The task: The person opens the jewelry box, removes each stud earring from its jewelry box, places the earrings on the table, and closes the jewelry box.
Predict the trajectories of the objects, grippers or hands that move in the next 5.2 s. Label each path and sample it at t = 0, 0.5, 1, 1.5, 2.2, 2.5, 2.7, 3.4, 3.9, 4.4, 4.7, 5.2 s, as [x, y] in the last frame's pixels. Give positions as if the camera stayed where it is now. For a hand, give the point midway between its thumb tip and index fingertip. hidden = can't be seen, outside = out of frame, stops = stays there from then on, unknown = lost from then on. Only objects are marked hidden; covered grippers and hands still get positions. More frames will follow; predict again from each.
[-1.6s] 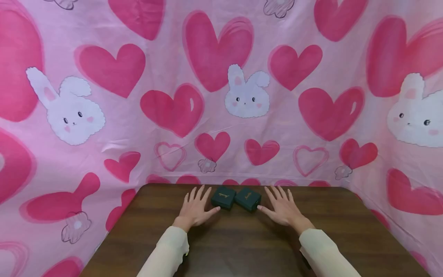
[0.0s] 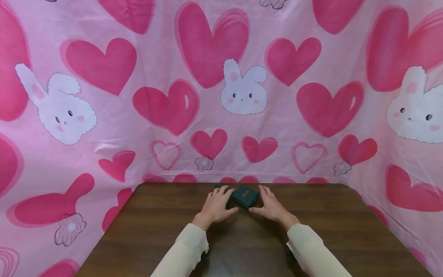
dark green jewelry box lid with gold lettering: [245, 195] [245, 195] [245, 194] [246, 194] [248, 195] [248, 195] [248, 197] [250, 199] [250, 201] [249, 205] [248, 207] [246, 212]
dark green jewelry box base with black lining: [245, 200] [245, 200] [245, 200] [246, 199] [248, 200] [248, 201] [248, 202] [250, 205] [249, 207] [248, 211] [247, 213] [245, 218]
left hand: [236, 201] [240, 198] [241, 197] [243, 196] [244, 200] [244, 200] [245, 201] [245, 202] [245, 205] [244, 209] [242, 211] [238, 216]
right hand: [255, 199] [250, 198] [249, 199] [251, 198] [253, 199] [253, 199] [253, 200] [255, 204] [254, 207] [253, 211] [252, 214] [249, 219]

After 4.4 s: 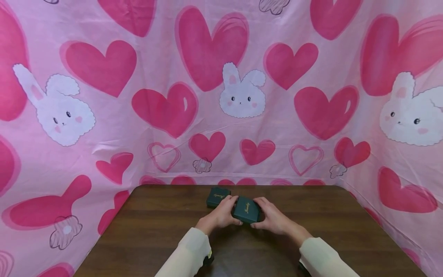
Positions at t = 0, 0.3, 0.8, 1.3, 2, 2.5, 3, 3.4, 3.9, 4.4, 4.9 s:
dark green jewelry box lid with gold lettering: [246, 208] [246, 209] [244, 215] [240, 220] [238, 225] stops
dark green jewelry box base with black lining: [246, 214] [245, 216] [243, 221] [240, 227] [238, 231] stops
left hand: [241, 212] [240, 214] [235, 219] [232, 224] [231, 229] stops
right hand: [251, 214] [250, 217] [247, 222] [244, 227] [240, 231] [234, 232] stops

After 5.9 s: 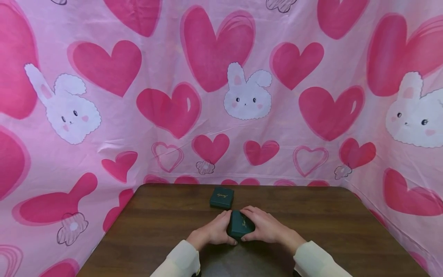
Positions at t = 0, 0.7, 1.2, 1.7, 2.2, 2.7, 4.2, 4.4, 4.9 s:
dark green jewelry box lid with gold lettering: [242, 223] [245, 223] [249, 225] [253, 224] [257, 223] [262, 221] [279, 216] stops
right hand: [240, 227] [242, 227] [246, 229] [250, 228] [255, 228] [261, 226] [280, 221] stops

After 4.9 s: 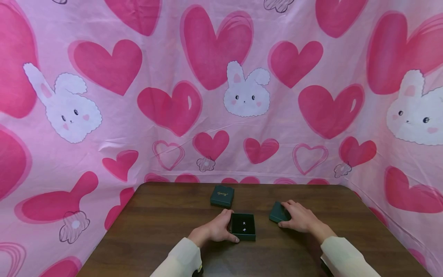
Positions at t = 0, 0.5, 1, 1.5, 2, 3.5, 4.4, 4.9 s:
right hand: [281, 218] [281, 217] [281, 217] [279, 215] [278, 219] [254, 219] [243, 224] [243, 228]

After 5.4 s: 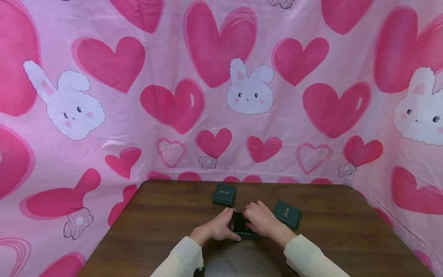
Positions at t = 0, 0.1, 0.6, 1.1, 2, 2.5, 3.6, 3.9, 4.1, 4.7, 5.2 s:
small silver stud earring: hidden hidden hidden hidden hidden hidden hidden hidden hidden [246, 231] [246, 240]
right hand: [244, 227] [245, 227] [245, 227] [245, 227] [247, 226] [248, 229] [249, 232] [249, 234] [248, 235] [247, 236] [246, 245]

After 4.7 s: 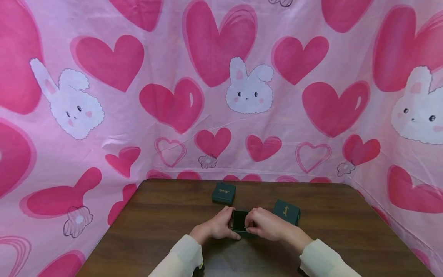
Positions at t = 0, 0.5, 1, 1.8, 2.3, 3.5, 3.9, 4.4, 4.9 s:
small silver stud earring: [246, 229] [246, 238] [246, 251] stops
right hand: [247, 234] [246, 243] [246, 256] [247, 256] [248, 244] [247, 228] [245, 229] stops

